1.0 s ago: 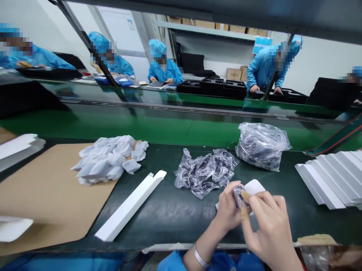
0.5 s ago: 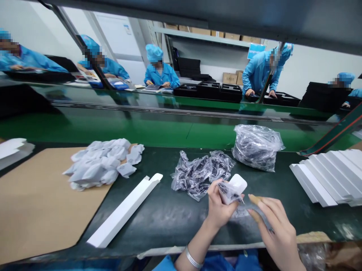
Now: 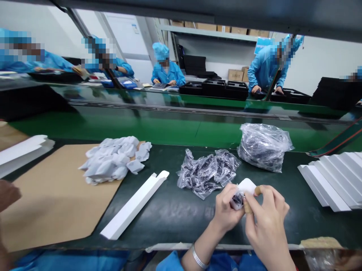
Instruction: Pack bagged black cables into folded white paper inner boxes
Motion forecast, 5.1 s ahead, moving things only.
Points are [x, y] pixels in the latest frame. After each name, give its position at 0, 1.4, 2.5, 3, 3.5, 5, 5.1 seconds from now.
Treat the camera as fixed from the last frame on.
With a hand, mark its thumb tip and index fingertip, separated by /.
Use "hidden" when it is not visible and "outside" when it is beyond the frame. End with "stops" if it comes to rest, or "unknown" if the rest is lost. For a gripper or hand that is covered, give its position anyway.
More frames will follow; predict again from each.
long white paper box: [242, 194] [238, 200] [263, 203] [326, 185] [317, 181] hidden hidden
long white paper box: [134, 205] [134, 205] [134, 205] [156, 184] [194, 195] [225, 203] [226, 203]
left hand: [243, 201]/[238, 192] [248, 205]/[234, 190] [231, 204]/[229, 181] [164, 177]/[149, 185] [193, 191]/[182, 187] [238, 207]/[230, 197] [240, 207]/[230, 196]
right hand: [252, 204]/[244, 197] [243, 207]/[237, 197] [283, 201]/[280, 187] [326, 201]/[333, 192] [290, 184]/[262, 174] [264, 222]/[253, 213] [256, 216]/[241, 207]

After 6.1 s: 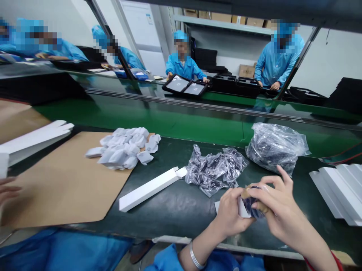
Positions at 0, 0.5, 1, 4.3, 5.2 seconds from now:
long white paper box: [242, 208] [247, 207] [252, 206] hidden hidden
long white paper box: [150, 190] [150, 190] [150, 190] [224, 199] [243, 216]
bagged black cable: hidden hidden hidden [234, 174] [255, 203]
left hand: [256, 212]/[247, 193] [256, 211]/[249, 192] [262, 213]/[252, 193] [225, 196]/[219, 183] [257, 234]/[244, 204]
right hand: [262, 197]/[247, 194] [259, 206]/[249, 200] [260, 211]/[258, 204] [229, 179]/[235, 167] [254, 221]/[248, 216]

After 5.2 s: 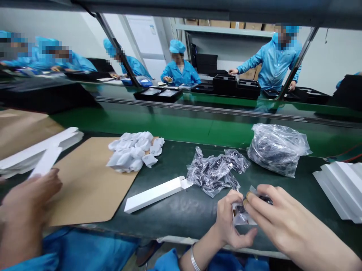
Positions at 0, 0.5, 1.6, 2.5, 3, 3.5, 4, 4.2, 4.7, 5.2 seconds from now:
long white paper box: [242, 215] [250, 205] [245, 203] [248, 207] [249, 203] [244, 204] [244, 208] [245, 208] [248, 206] [248, 206]
bagged black cable: [253, 202] [265, 198] [254, 216] [250, 208] [245, 206] hidden hidden hidden hidden hidden
left hand: [256, 233]/[244, 203] [264, 217]/[250, 193] [253, 220]/[237, 197] [258, 218]/[242, 195] [257, 213]/[247, 199] [253, 209]/[249, 210] [255, 212]/[244, 200] [257, 216]/[244, 201] [262, 213]/[248, 193] [262, 210]/[250, 194]
right hand: [253, 219]/[247, 214] [254, 214]/[260, 220] [270, 231]/[249, 226] [259, 216]/[252, 220] [262, 213]/[254, 203] [252, 204]/[243, 202] [254, 213]/[248, 209] [254, 210]/[247, 209] [259, 205]/[256, 201] [261, 207]/[256, 199]

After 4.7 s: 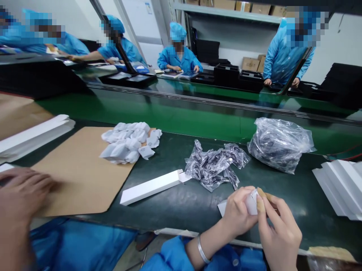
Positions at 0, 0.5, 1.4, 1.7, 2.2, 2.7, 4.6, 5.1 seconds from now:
long white paper box: [249, 203] [250, 199] [248, 203] [249, 207] [247, 212] [250, 214] [276, 230] outside
long white paper box: [153, 187] [153, 187] [153, 187] [153, 187] [153, 187] [153, 187] [153, 187] [184, 180]
left hand: [263, 211]/[250, 190] [263, 207]/[251, 191] [265, 215]/[258, 196] [269, 214]/[261, 194] [270, 215]/[259, 195] [270, 219]/[267, 202] [265, 224]/[260, 200] [189, 176]/[182, 168]
right hand: [260, 203]/[257, 198] [263, 205]/[258, 196] [264, 209]/[259, 204] [270, 219]/[266, 208] [270, 217]/[268, 216] [271, 228]/[264, 226] [255, 231]/[254, 206] outside

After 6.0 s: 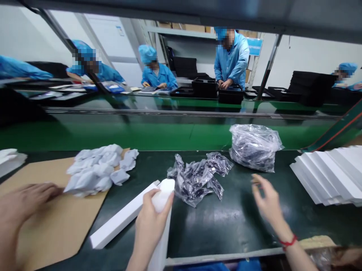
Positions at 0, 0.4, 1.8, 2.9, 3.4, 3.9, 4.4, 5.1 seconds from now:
long white paper box: [161, 218] [208, 208] [227, 212] [224, 212] [248, 214] [332, 177] [320, 175] hidden
long white paper box: [122, 218] [122, 218] [122, 218] [122, 218] [122, 218] [132, 209] [169, 194] [223, 215]
bagged black cable: hidden [219, 179] [230, 211] hidden hidden hidden hidden hidden
bagged black cable: hidden hidden hidden hidden hidden hidden [214, 179] [228, 192]
left hand: [171, 194]/[159, 192] [208, 210]/[204, 206] [242, 216]/[234, 196] [239, 219]/[226, 201] [220, 217]/[218, 191] [156, 198]/[148, 195] [174, 198]/[161, 184] [234, 215]/[232, 211]
right hand: [257, 186]/[255, 176] [220, 183]/[221, 176] [241, 215]/[234, 215] [235, 223]/[228, 214] [266, 206]/[262, 196] [339, 186]/[343, 183] [212, 179]/[215, 172] unknown

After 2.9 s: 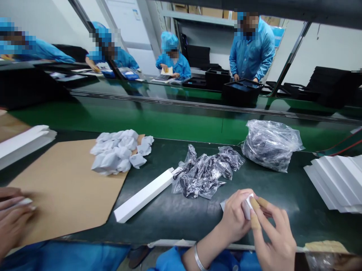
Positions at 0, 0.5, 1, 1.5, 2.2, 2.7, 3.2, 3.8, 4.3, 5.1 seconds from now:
long white paper box: [247, 206] [267, 211] [356, 185] [344, 181] hidden hidden hidden hidden hidden hidden
long white paper box: [145, 196] [145, 196] [153, 192] [194, 182] [250, 209] [258, 211] [260, 208] [260, 207] [252, 208] [255, 211]
bagged black cable: hidden hidden hidden [226, 173] [244, 187] [270, 209] [258, 205] [252, 208] hidden hidden
left hand: [257, 215]/[248, 195] [235, 209]/[234, 185] [171, 184]/[164, 180] [193, 186]/[180, 172] [254, 210]/[251, 206] [269, 219]/[254, 198] [270, 214]/[256, 194] [266, 217]/[253, 198] [263, 210]/[251, 196] [266, 213]/[256, 198]
right hand: [255, 217]/[248, 208] [285, 205]/[280, 195] outside [225, 173]/[227, 166] unknown

